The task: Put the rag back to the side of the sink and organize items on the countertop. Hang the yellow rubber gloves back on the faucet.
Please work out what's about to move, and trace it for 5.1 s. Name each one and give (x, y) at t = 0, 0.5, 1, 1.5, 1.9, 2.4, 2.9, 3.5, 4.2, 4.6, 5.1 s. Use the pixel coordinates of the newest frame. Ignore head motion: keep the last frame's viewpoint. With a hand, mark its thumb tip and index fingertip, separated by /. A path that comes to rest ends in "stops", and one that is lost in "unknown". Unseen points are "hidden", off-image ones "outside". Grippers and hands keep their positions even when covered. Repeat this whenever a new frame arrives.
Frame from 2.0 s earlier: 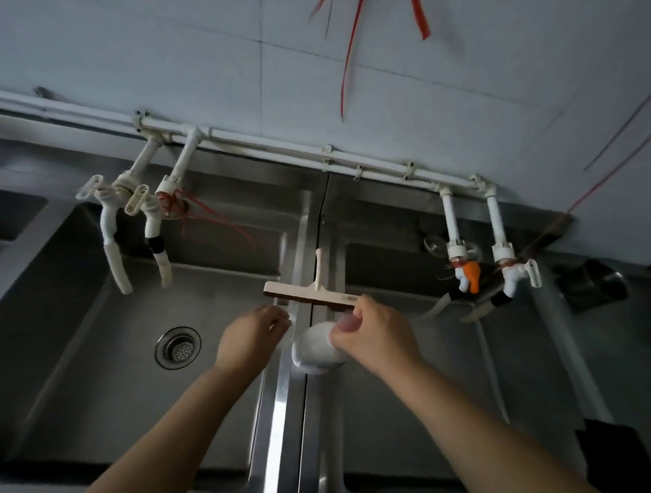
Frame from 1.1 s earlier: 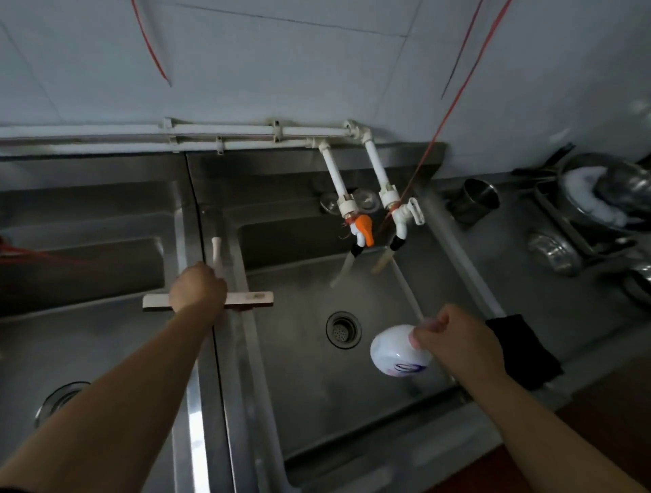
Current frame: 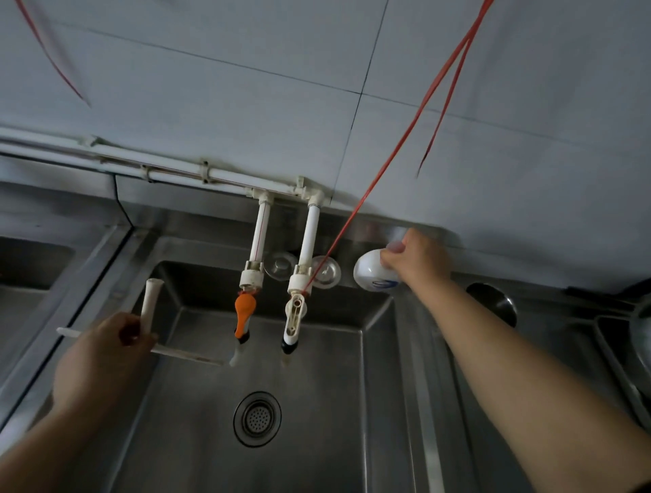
white squeegee: (143, 341) (147, 331) (141, 273) (182, 240) (185, 244) (185, 245) (159, 246) (109, 295) hidden hidden hidden
left hand: (152, 341)/(149, 332) (152, 334)/(148, 323) (166, 266)/(160, 265) (201, 235)/(197, 234) (205, 241)/(202, 240) (205, 244)/(201, 240) (164, 260)/(160, 241) outside unknown
right hand: (386, 251)/(402, 250) (384, 243)/(400, 243) (333, 348)/(337, 354) (295, 391)/(294, 392) (285, 389)/(283, 391) (287, 391)/(284, 392) (264, 395)/(264, 401) outside unknown

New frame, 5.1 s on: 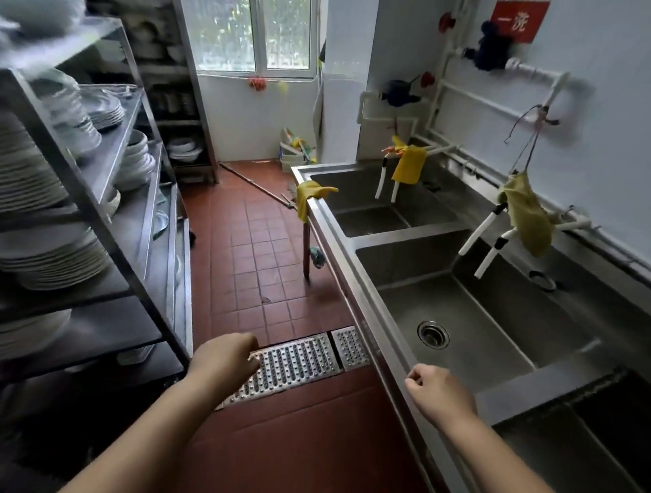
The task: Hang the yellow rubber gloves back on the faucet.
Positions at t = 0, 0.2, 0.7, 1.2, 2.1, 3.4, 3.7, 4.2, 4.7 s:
yellow rubber glove: (310, 194) (310, 194) (310, 194) (310, 194) (308, 194) (334, 156) (351, 140) (379, 136) (399, 144)
yellow rubber glove: (409, 163) (409, 163) (409, 163) (409, 163) (409, 163) (407, 157) (400, 158) (393, 154) (412, 169)
left hand: (261, 351)/(259, 340) (253, 290)/(253, 282) (257, 223)/(258, 221) (286, 185)/(287, 186) (316, 182)/(316, 182) (344, 138)/(344, 137) (356, 122)/(354, 121) (383, 121)/(381, 121) (394, 134)/(399, 133)
right hand: (410, 375)/(406, 383) (376, 303)/(376, 310) (338, 229)/(338, 234) (338, 202)/(337, 208) (361, 191)/(359, 194) (400, 133)/(400, 136) (402, 121)/(403, 123) (386, 117)/(388, 121) (392, 133)/(399, 136)

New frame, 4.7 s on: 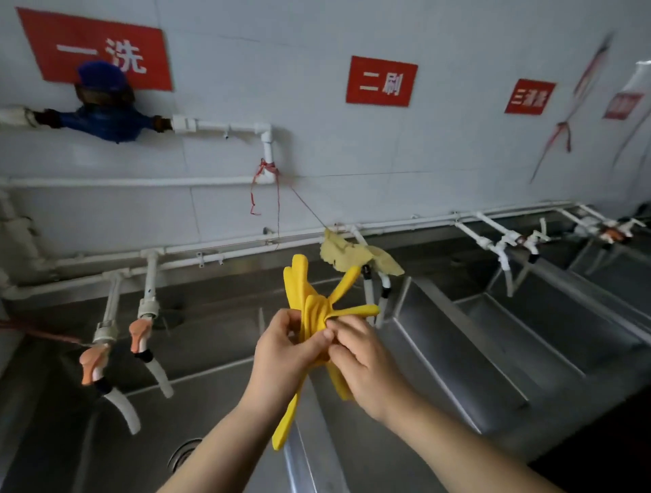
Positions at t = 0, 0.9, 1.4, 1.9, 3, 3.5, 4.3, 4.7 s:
yellow rubber glove: (302, 330) outside outside outside outside outside (644, 202) (640, 208)
yellow rubber glove: (328, 330) outside outside outside outside outside (640, 205) (637, 210)
left hand: (333, 332)/(316, 322) outside outside outside outside (648, 200)/(648, 202) (605, 193)/(615, 192) (608, 198)/(616, 199)
right hand: (328, 335)/(318, 324) outside outside outside outside outside (648, 209)/(642, 208) (639, 216)/(629, 217)

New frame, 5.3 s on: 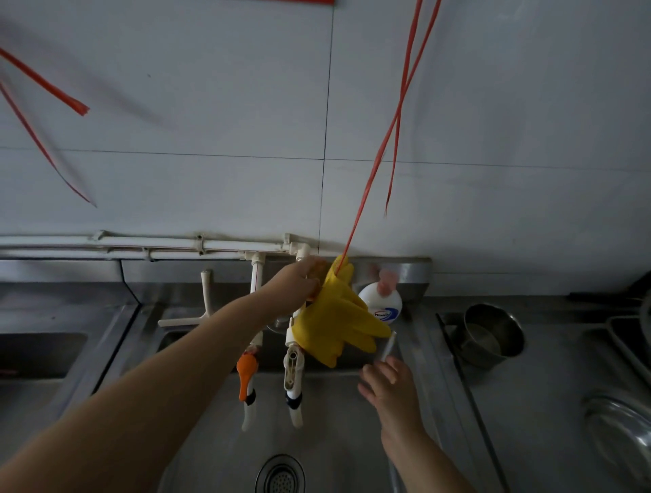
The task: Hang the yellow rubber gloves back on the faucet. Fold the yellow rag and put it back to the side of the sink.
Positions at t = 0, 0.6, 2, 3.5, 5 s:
left hand: (317, 282)/(330, 261) (237, 324)/(252, 320) unknown
right hand: (363, 365)/(383, 352) (290, 357)/(287, 353) outside outside unknown

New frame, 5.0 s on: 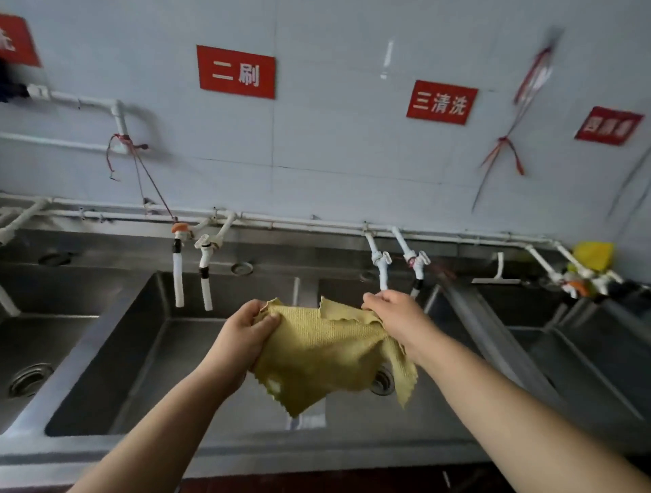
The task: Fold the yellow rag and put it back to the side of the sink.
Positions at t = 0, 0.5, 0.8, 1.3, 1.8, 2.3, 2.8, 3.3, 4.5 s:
yellow-green rag: (328, 353) (615, 404) outside outside outside outside outside outside outside
left hand: (278, 310)/(281, 309) (510, 373)/(486, 375) (607, 419)/(606, 418) outside/(636, 363) outside outside outside outside (640, 305)/(638, 295)
right hand: (362, 292)/(361, 307) (575, 370)/(586, 358) outside outside outside outside outside outside outside/(647, 298)

